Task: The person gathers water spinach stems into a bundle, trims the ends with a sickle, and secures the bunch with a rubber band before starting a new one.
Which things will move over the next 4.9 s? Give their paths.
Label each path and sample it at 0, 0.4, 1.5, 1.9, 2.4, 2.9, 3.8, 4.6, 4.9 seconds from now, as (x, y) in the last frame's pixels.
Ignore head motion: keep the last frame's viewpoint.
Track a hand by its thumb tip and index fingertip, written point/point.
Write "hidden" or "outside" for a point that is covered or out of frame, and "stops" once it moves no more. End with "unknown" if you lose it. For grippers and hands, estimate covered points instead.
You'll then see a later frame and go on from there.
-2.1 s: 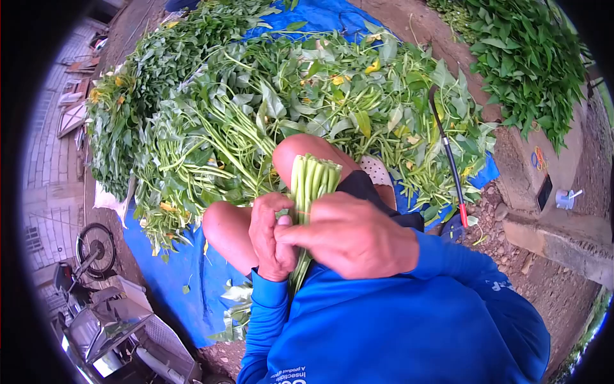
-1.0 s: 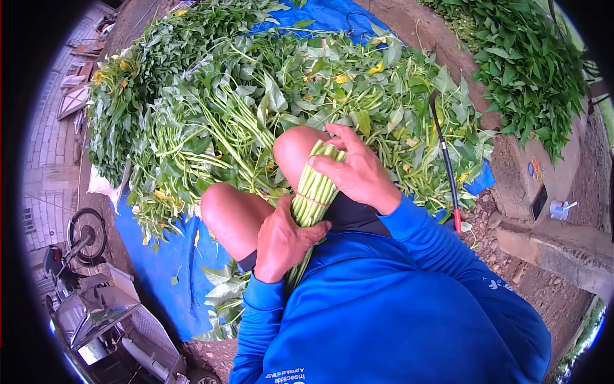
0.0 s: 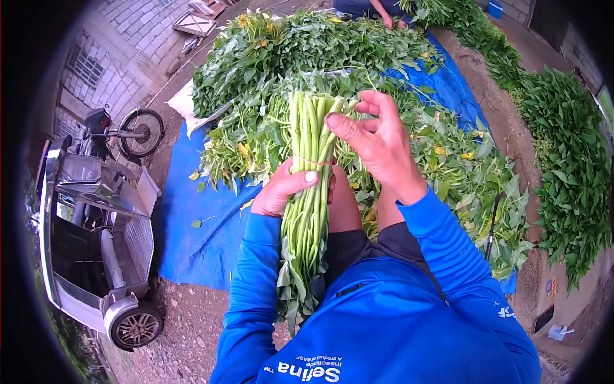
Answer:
water spinach bundle with red rubber band: (307, 197) (308, 198) (272, 193) (222, 68) (385, 162) (371, 193) (364, 192) stops
left hand: (313, 172)/(329, 158) (306, 163)/(327, 165) (250, 189)/(295, 147) (143, 24)/outside (310, 169)/(302, 139) (310, 192)/(305, 185) (300, 192)/(295, 189) (304, 210)/(299, 195) (308, 210)/(304, 197)
right hand: (330, 121)/(350, 103) (318, 135)/(331, 136) (232, 123)/(245, 67) (198, 119)/outside (406, 186)/(376, 144) (388, 188)/(385, 183) (377, 191)/(383, 184) (357, 213)/(348, 197) (364, 215)/(348, 174)

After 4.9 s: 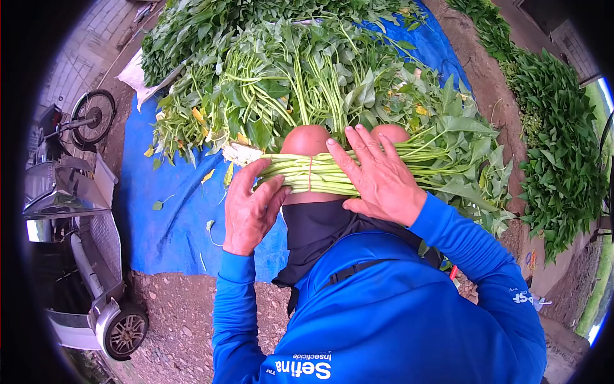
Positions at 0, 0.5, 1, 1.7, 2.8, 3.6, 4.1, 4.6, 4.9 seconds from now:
water spinach bundle with red rubber band: (355, 173) (356, 174) (356, 175) (412, 39) outside outside hidden (530, 29) (535, 38)
left hand: (284, 193)/(279, 178) (302, 196)/(300, 174) (301, 199)/(293, 178) outside unknown
right hand: (353, 194)/(335, 146) (352, 196)/(329, 172) (353, 197)/(329, 145) (365, 74)/outside unknown

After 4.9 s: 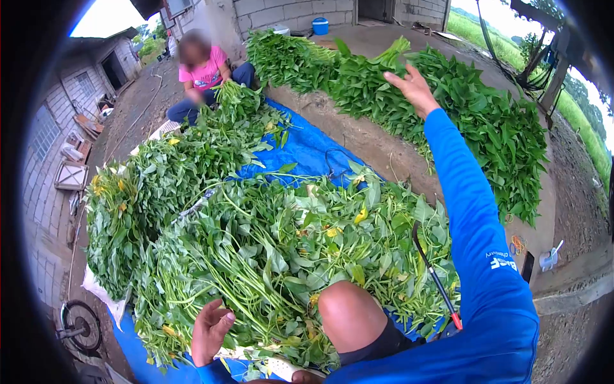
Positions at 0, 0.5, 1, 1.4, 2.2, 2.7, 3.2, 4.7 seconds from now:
loose bunch of water spinach stems: hidden hidden (243, 303) (234, 304) (207, 326) (205, 337) (178, 347) (194, 315)
left hand: (233, 316)/(219, 302) (157, 329)/(153, 321) (152, 347)/(153, 341) (164, 342)/(165, 336) (199, 319)/(209, 316) (186, 328)/(198, 325) (158, 336)/(165, 330) (215, 330)/(222, 327)
right hand: (384, 75)/(408, 68) (279, 251)/(282, 244) (256, 320)/(261, 316) (244, 309)/(245, 307) (276, 349)/(269, 345) (293, 357)/(300, 350) (271, 301)/(273, 299) (258, 323)/(255, 311)

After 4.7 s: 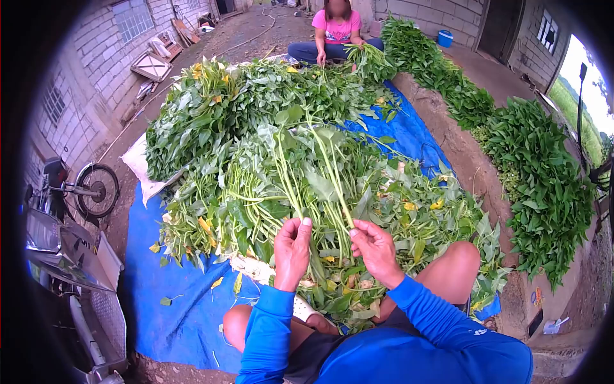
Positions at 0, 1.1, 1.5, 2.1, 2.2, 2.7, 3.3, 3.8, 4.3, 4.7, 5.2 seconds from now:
loose bunch of water spinach stems: (293, 197) (259, 212) (260, 214) (286, 214) (291, 214) (288, 233) (271, 210) (269, 209) (262, 216) (272, 219) (294, 215)
left hand: (308, 219)/(312, 222) (266, 208)/(272, 219) (267, 211)/(272, 223) (296, 221)/(300, 235) (301, 221)/(308, 233) (290, 220)/(298, 232) (277, 207)/(282, 220) (277, 209)/(282, 224) (272, 215)/(278, 226) (279, 216)/(284, 230) (312, 223)/(312, 222)
right hand: (352, 232)/(350, 222) (339, 219)/(341, 215) (374, 221)/(368, 217) (362, 236)/(361, 230) (350, 245)/(349, 238) (312, 255)/(306, 252) (347, 202)/(349, 202) (382, 175)/(375, 176) (362, 186)/(362, 187) (367, 197)/(366, 200) (346, 228)/(342, 226)

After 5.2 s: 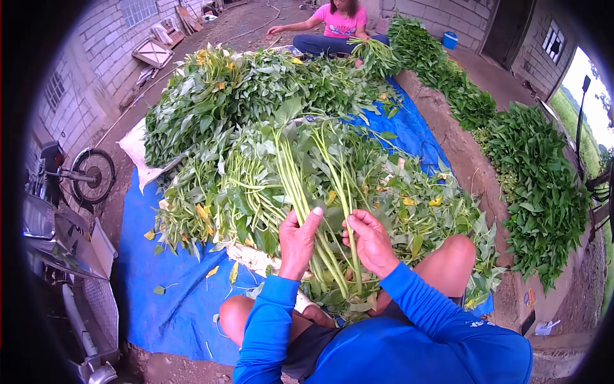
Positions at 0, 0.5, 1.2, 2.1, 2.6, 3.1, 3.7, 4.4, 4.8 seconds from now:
loose bunch of water spinach stems: (301, 202) (290, 224) (272, 216) (258, 218) (248, 218) (269, 209) (260, 214) (291, 212) (289, 208)
left hand: (318, 210)/(319, 210) (286, 197)/(291, 212) (260, 194)/(271, 211) (247, 189)/(256, 205) (231, 183)/(237, 197) (268, 186)/(270, 199) (265, 199)/(268, 213) (306, 209)/(305, 214) (304, 206)/(307, 206)
right hand: (352, 218)/(348, 215) (354, 206)/(346, 204) (336, 282)/(325, 278) (338, 279)/(327, 262) (386, 246)/(382, 243) (351, 204)/(352, 203) (345, 195)/(341, 194) (341, 233)/(337, 213) (322, 238)/(319, 226)

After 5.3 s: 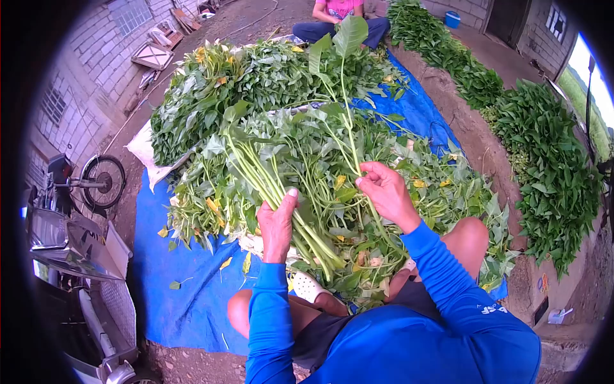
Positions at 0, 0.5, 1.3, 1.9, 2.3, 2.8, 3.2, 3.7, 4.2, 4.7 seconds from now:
loose bunch of water spinach stems: (273, 195) (315, 202) (297, 205) (273, 201) (283, 189) (291, 190) (315, 205) (281, 202) (238, 204) (242, 205)
left hand: (293, 191)/(292, 196) (338, 205)/(336, 202) (299, 188)/(298, 190) (263, 179)/(261, 181) (288, 179)/(286, 185) (305, 188)/(304, 190) (323, 200)/(325, 195) (285, 189)/(292, 192) (238, 186)/(236, 186) (244, 190)/(246, 192)
right hand: (358, 182)/(358, 171) (322, 189)/(316, 186) (356, 260)/(357, 256) (386, 189)/(385, 187) (371, 183)/(374, 180) (373, 182)/(375, 175) (339, 232)/(332, 226) (347, 238)/(345, 241) (325, 221)/(324, 221) (314, 211)/(317, 206)

